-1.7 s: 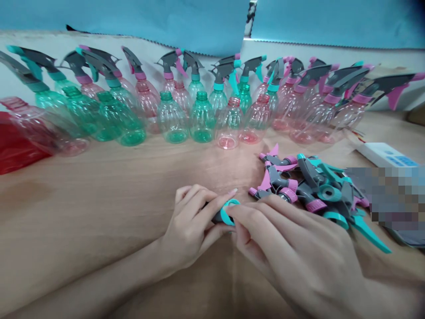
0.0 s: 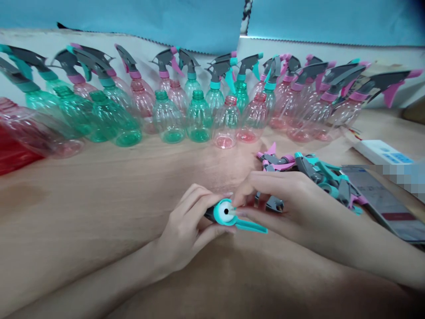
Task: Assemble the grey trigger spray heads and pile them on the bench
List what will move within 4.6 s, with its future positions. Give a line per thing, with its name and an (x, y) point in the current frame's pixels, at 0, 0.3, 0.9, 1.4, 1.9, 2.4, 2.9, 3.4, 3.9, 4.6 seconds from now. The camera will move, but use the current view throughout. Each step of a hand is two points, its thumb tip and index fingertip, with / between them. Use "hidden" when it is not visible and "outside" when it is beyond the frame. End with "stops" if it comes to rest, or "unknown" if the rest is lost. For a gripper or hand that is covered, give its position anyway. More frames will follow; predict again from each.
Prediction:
grey spray head with teal trigger and collar: (222, 214) (221, 213) (222, 215) (226, 219) (226, 220) (226, 220) (232, 221) (229, 215) (270, 143) (274, 169)
white ring gasket: (226, 211) (225, 209) (225, 213) (228, 219) (228, 219) (228, 219) (231, 219) (226, 211) (267, 140) hidden
left hand: (234, 227)/(230, 204) (234, 227)/(230, 202) (233, 227)/(229, 209) (236, 234)/(232, 214) (236, 238)/(232, 214) (236, 233)/(230, 221) (235, 238)/(243, 196) (230, 219)/(228, 201) (279, 152)/(271, 139) (265, 180)/(270, 175)
right hand: (242, 212)/(242, 217) (241, 214)/(242, 215) (244, 216)/(237, 215) (240, 225)/(242, 225) (240, 223)/(252, 227) (244, 227)/(242, 231) (250, 225)/(245, 246) (268, 218)/(260, 216) (393, 215)/(373, 200) (310, 202)/(297, 190)

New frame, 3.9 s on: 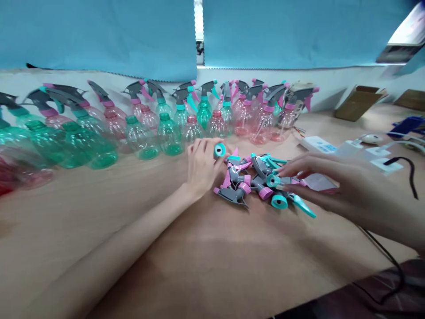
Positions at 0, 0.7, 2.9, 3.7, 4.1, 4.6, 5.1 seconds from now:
grey spray head with teal trigger and collar: (218, 152) (224, 171) (206, 170) stops
grey spray head with pink trigger and collar: (232, 194) (232, 194) (202, 218) (195, 210) (197, 211) stops
left hand: (230, 158)/(223, 148) (223, 182)/(227, 177) (202, 219)/(204, 218) (197, 215)/(201, 214) (199, 218)/(206, 201) (200, 221)/(205, 198) (196, 219)/(204, 202)
right hand: (287, 191)/(282, 183) (257, 193)/(249, 186) unknown

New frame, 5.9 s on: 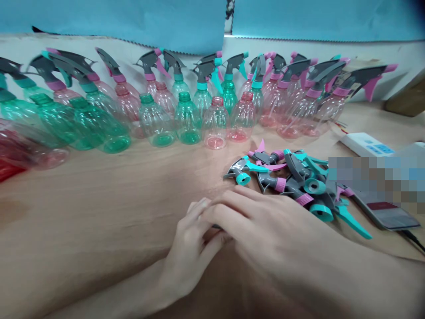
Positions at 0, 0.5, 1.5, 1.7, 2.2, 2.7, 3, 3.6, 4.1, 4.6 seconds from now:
grey spray head with pink trigger and collar: (216, 227) (226, 213) (203, 207) (203, 207) (206, 211) (210, 221) (210, 221) (206, 218) stops
white ring gasket: hidden hidden (249, 220) (249, 217) (256, 197) (214, 220) (213, 219) (207, 215) (207, 219) (206, 221)

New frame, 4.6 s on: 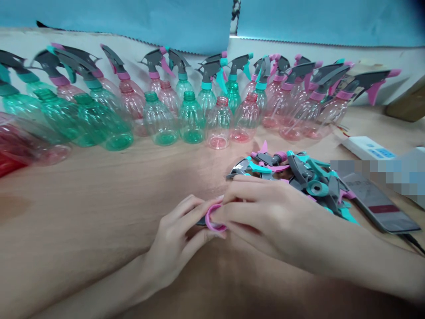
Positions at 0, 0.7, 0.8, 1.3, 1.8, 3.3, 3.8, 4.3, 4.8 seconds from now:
grey spray head with teal trigger and collar: (242, 167) (242, 167) (242, 167) (242, 167) (242, 167) (233, 200) (235, 211) (221, 205) (222, 206)
grey spray head with pink trigger and collar: (213, 219) (212, 222) (213, 226) (133, 189) (116, 198) (131, 186) stops
white ring gasket: hidden hidden hidden hidden hidden (232, 197) (236, 207) (230, 206) (225, 204)
white ring gasket: (214, 220) (214, 223) (215, 226) (139, 190) (121, 208) (137, 195) stops
left hand: (217, 228)/(225, 209) (218, 231)/(224, 216) (221, 234)/(224, 215) (144, 195)/(147, 179) (132, 214)/(137, 195) (234, 207)/(234, 191) (244, 222)/(240, 202) (229, 207)/(226, 195) (228, 210)/(226, 194)
right hand: (224, 225)/(222, 233) (225, 226)/(221, 229) (231, 226)/(222, 230) (222, 224)/(214, 228) (236, 217)/(228, 214) (284, 184)/(286, 195) (253, 198)/(270, 208) (229, 212)/(239, 196) (222, 197)/(238, 187)

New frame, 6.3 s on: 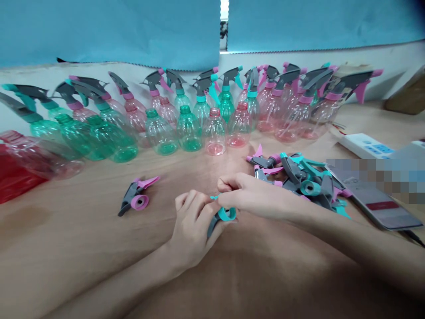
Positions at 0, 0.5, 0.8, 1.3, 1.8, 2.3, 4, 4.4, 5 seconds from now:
grey spray head with teal trigger and collar: (218, 215) (217, 212) (217, 209) (216, 206) (221, 209) (219, 208) (218, 209) (221, 212) (219, 214)
white ring gasket: hidden hidden hidden hidden (238, 200) (225, 206) (223, 207) (226, 210) (224, 211)
left hand: (228, 215)/(221, 213) (230, 214)/(219, 210) (223, 210)/(221, 202) (223, 208)/(224, 205) (227, 214)/(227, 202) (229, 216)/(226, 200) (229, 216)/(225, 202) stops
right hand: (222, 206)/(234, 197) (225, 210)/(236, 198) (230, 209)/(249, 211) (231, 211)/(255, 213) (243, 198)/(263, 201) (230, 200)/(238, 206) (233, 210)/(240, 219) (235, 216)/(245, 220) (235, 216)/(246, 226)

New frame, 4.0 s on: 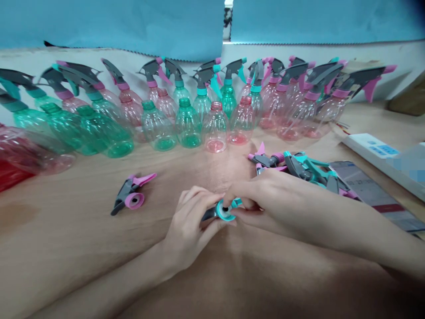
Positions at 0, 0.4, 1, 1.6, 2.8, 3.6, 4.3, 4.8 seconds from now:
grey spray head with teal trigger and collar: (220, 211) (223, 215) (220, 217) (222, 236) (108, 243) (121, 229) stops
grey spray head with pink trigger and collar: (266, 176) (266, 176) (266, 176) (266, 176) (266, 176) (266, 176) (252, 180) (226, 213)
white ring gasket: (225, 209) (228, 212) (226, 213) (229, 233) (126, 248) (137, 231) stops
left hand: (231, 218)/(227, 203) (235, 225)/(230, 207) (232, 225)/(227, 207) (235, 245)/(227, 225) (126, 254)/(128, 230) (220, 212)/(221, 196) (258, 193)/(263, 189) (234, 222)/(235, 211)
right hand: (236, 212)/(243, 222) (238, 219)/(248, 223) (238, 219)/(249, 229) (241, 226)/(256, 240) (222, 249)/(213, 237) unknown

